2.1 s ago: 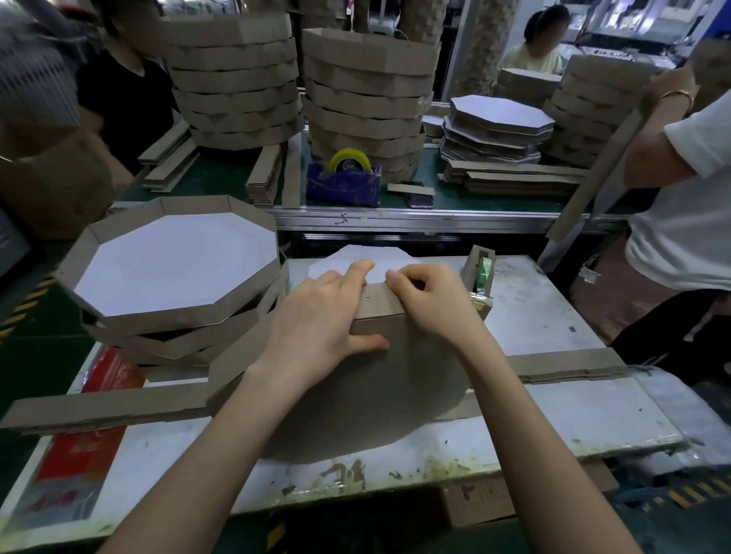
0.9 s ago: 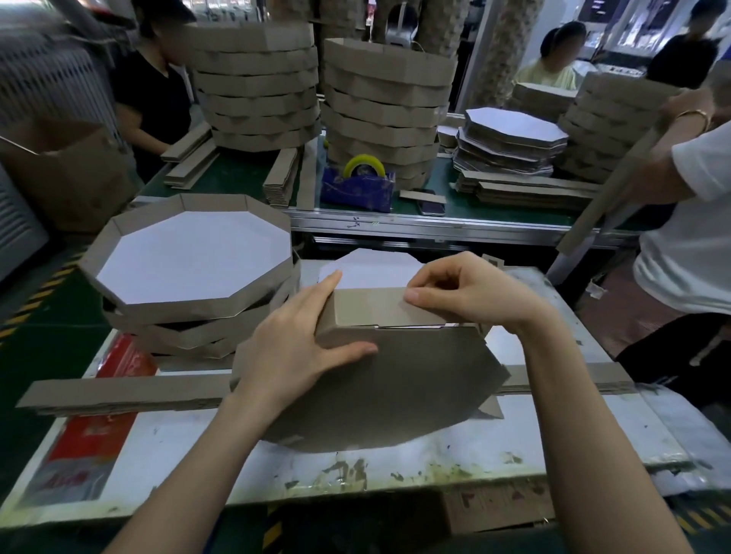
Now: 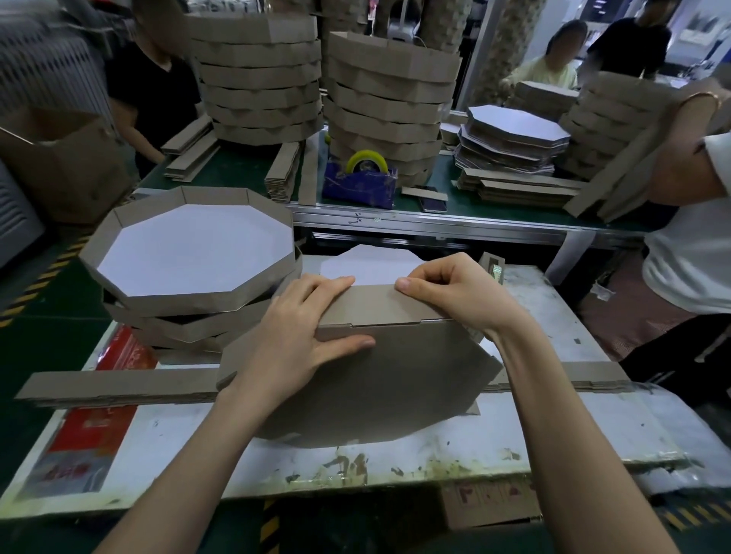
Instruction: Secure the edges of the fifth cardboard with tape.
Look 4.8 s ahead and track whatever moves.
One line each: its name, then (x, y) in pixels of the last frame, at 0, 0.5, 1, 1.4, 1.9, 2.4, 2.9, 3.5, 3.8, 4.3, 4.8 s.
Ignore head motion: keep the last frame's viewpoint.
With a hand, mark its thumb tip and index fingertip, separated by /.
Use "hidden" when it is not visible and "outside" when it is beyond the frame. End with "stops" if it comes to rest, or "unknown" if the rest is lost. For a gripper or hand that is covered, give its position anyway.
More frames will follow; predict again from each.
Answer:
octagonal cardboard tray with rim strip: (363, 368) (357, 364) (354, 361) (370, 361) (407, 348) (432, 333) (432, 334) (431, 337) (419, 339) (390, 348) (374, 367)
piece of clear tape: hidden hidden hidden hidden hidden hidden hidden (490, 319) (486, 307) (445, 206) (394, 241)
left hand: (370, 335)/(351, 280) (365, 334)/(345, 277) (355, 320)/(359, 279) (405, 315)/(414, 298) (450, 299)/(454, 285) (474, 283)/(470, 273) (473, 281)/(466, 269) (471, 281)/(466, 270) (453, 281)/(449, 269) (413, 301)/(411, 284) (400, 315)/(386, 238)
right hand: (397, 280)/(399, 299) (386, 272)/(387, 293) (380, 272)/(384, 293) (405, 251)/(402, 274) (467, 280)/(463, 280) (487, 303)/(490, 308) (501, 295)/(490, 296) (485, 325)/(485, 331) (484, 308)/(483, 313) (430, 234)/(444, 209) (422, 258)/(401, 259)

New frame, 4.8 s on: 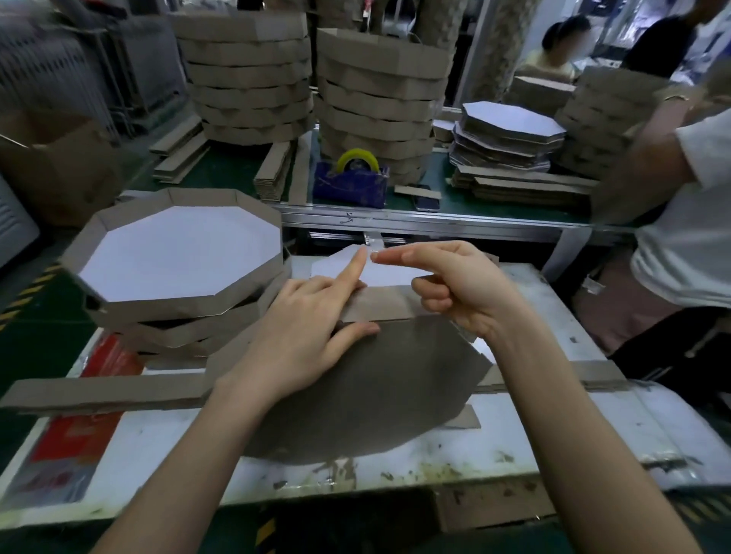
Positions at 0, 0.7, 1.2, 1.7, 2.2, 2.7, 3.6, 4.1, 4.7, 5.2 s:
octagonal cardboard tray with rim strip: (352, 375) (347, 394) (344, 389) (351, 385) (352, 382) (353, 380) (351, 377) (356, 373) (361, 371) (333, 373)
piece of clear tape: (373, 243) (383, 337) (385, 330) (390, 330) (390, 331) hidden hidden hidden hidden hidden
left hand: (379, 320)/(365, 240) (374, 335)/(381, 296) (373, 333)/(375, 297) (373, 332)/(374, 299) (373, 332)/(392, 305) (397, 316)/(395, 298) (371, 339)/(382, 264) (403, 334)/(375, 276) (383, 333)/(354, 274) (325, 340)/(303, 290)
right hand: (403, 261)/(381, 262) (421, 343)/(394, 349) (424, 350)/(421, 363) (405, 279)/(401, 294) (400, 283)/(404, 297) (400, 281)/(403, 294) (404, 276)/(401, 292) (426, 283)/(438, 320) (371, 285)/(382, 301) (339, 292)/(349, 308)

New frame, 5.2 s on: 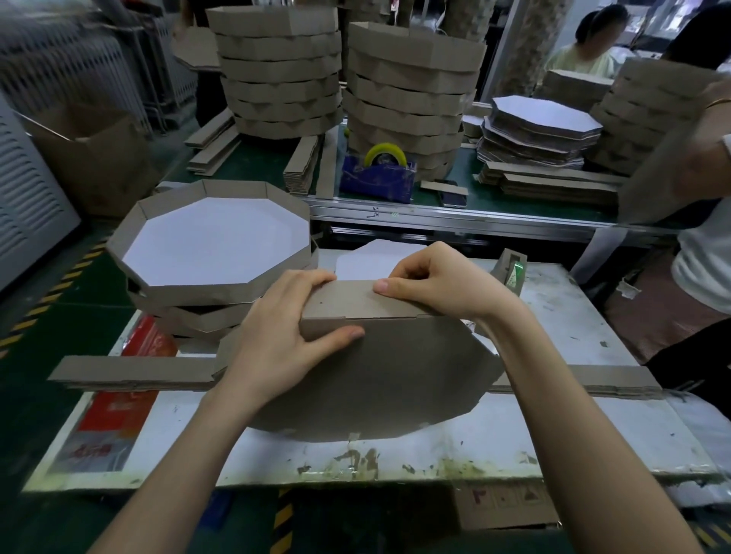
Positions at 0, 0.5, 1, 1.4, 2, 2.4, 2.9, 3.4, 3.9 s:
octagonal cardboard tray with rim strip: (365, 361) (372, 366) (404, 351) (433, 341) (442, 331) (446, 332) (442, 334) (430, 341) (387, 358)
piece of clear tape: hidden hidden hidden hidden hidden (510, 304) (511, 328) (482, 263) (412, 240)
left hand: (359, 328)/(337, 279) (398, 329)/(397, 290) (458, 301)/(464, 285) (480, 286)/(480, 272) (482, 270)/(471, 257) (483, 269)/(474, 259) (478, 272)/(470, 261) (458, 283)/(453, 265) (403, 319)/(402, 285)
right hand: (373, 281)/(382, 298) (394, 294)/(389, 301) (470, 250)/(462, 253) (503, 296)/(505, 298) (503, 298)/(505, 298) (516, 305)/(509, 306) (512, 330)/(510, 338) (488, 260)/(481, 258) (427, 236)/(405, 234)

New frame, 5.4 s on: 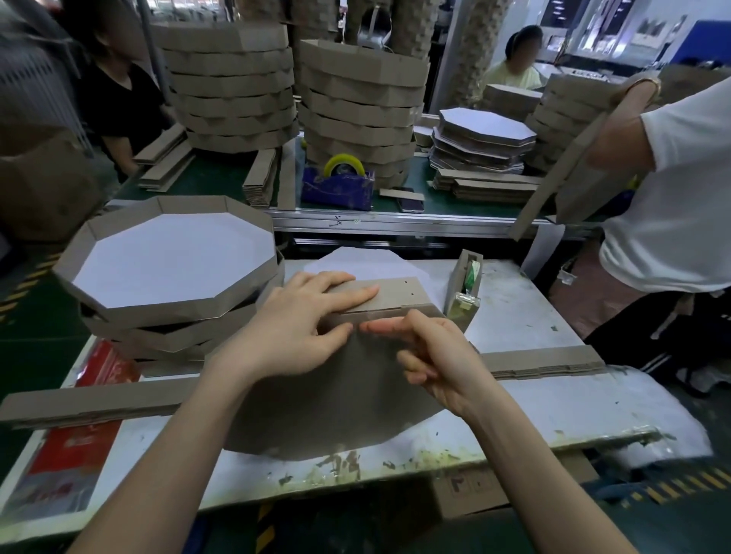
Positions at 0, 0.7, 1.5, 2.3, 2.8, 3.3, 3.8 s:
octagonal cardboard tray with rim strip: (337, 372) (341, 364) (348, 363) (348, 364) (363, 361) (348, 367) (340, 370)
piece of clear tape: (365, 321) (387, 317) hidden hidden hidden hidden hidden
left hand: (350, 320)/(380, 281) (390, 296)/(388, 282) (384, 307)/(379, 264) (425, 328)/(413, 241) (373, 320)/(349, 254) (370, 327)/(346, 276) (355, 333)/(334, 285)
right hand: (398, 322)/(366, 329) (404, 319)/(405, 337) (417, 266)/(405, 250) (433, 255)/(408, 285) (402, 277)/(403, 292) (378, 281)/(379, 294) (364, 291)/(363, 299)

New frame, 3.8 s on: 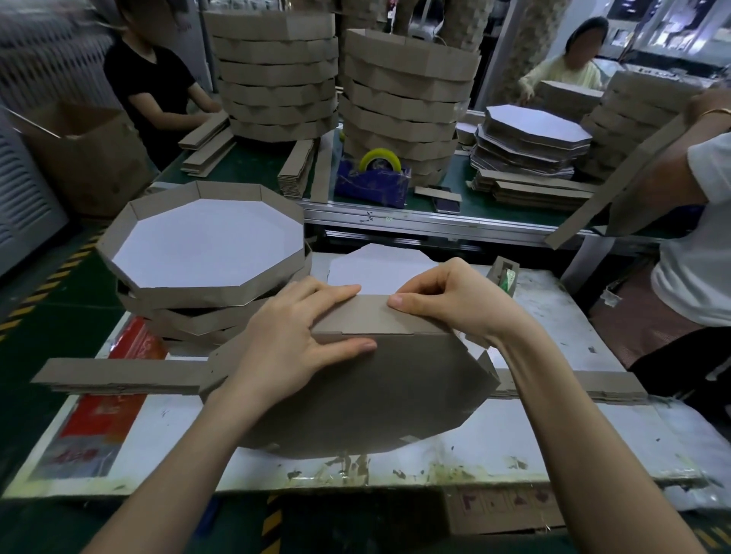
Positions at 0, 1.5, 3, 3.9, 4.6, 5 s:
octagonal cardboard tray with rim strip: (356, 377) (426, 336) (398, 352) (343, 387) (343, 390) (350, 382)
piece of clear tape: hidden hidden (455, 229) (382, 306) (383, 332) (392, 334)
left hand: (375, 341)/(358, 286) (476, 284)/(465, 269) (429, 307)/(426, 286) (374, 328)/(371, 262) (370, 316)/(392, 295) (370, 316)/(394, 300)
right hand: (389, 296)/(386, 304) (487, 310)/(488, 308) (436, 241)/(451, 223) (419, 306)/(392, 311) (414, 339)/(385, 343) (457, 283)/(434, 293)

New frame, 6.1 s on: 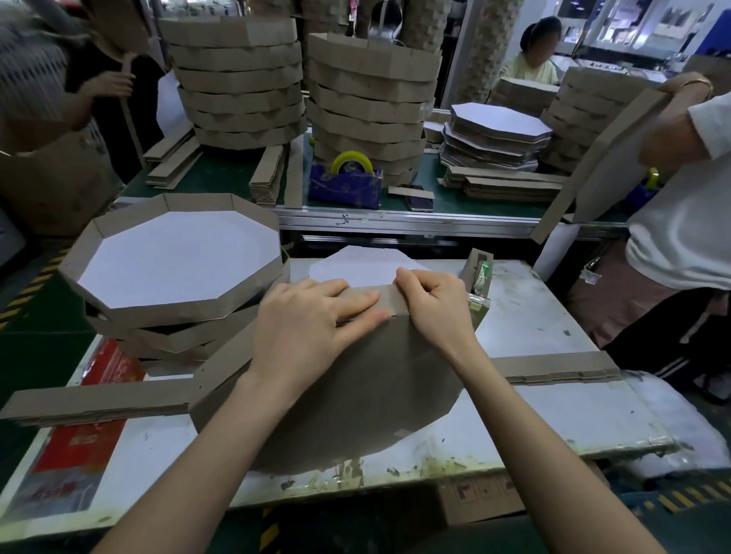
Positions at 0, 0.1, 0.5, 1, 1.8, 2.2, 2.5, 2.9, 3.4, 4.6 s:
octagonal cardboard tray with rim strip: (337, 382) (337, 381) (334, 382) (336, 367) (324, 383) (328, 382) (331, 380) (351, 368) (355, 366) (409, 346)
left hand: (384, 309)/(375, 299) (379, 315)/(370, 295) (369, 346)/(348, 262) (392, 329)/(360, 267) (340, 341)/(327, 288) (336, 332)/(332, 293) (351, 324)/(355, 295) (374, 316)/(380, 290) (381, 318)/(385, 291) (455, 294)/(471, 287)
right hand: (400, 270)/(418, 304) (398, 269)/(416, 303) (391, 269)/(412, 302) (408, 279)/(433, 314) (344, 305)/(347, 308) (349, 305)/(346, 306) (358, 307)/(349, 301) (381, 309)/(370, 288) (398, 294)/(395, 294) (470, 295)/(470, 291)

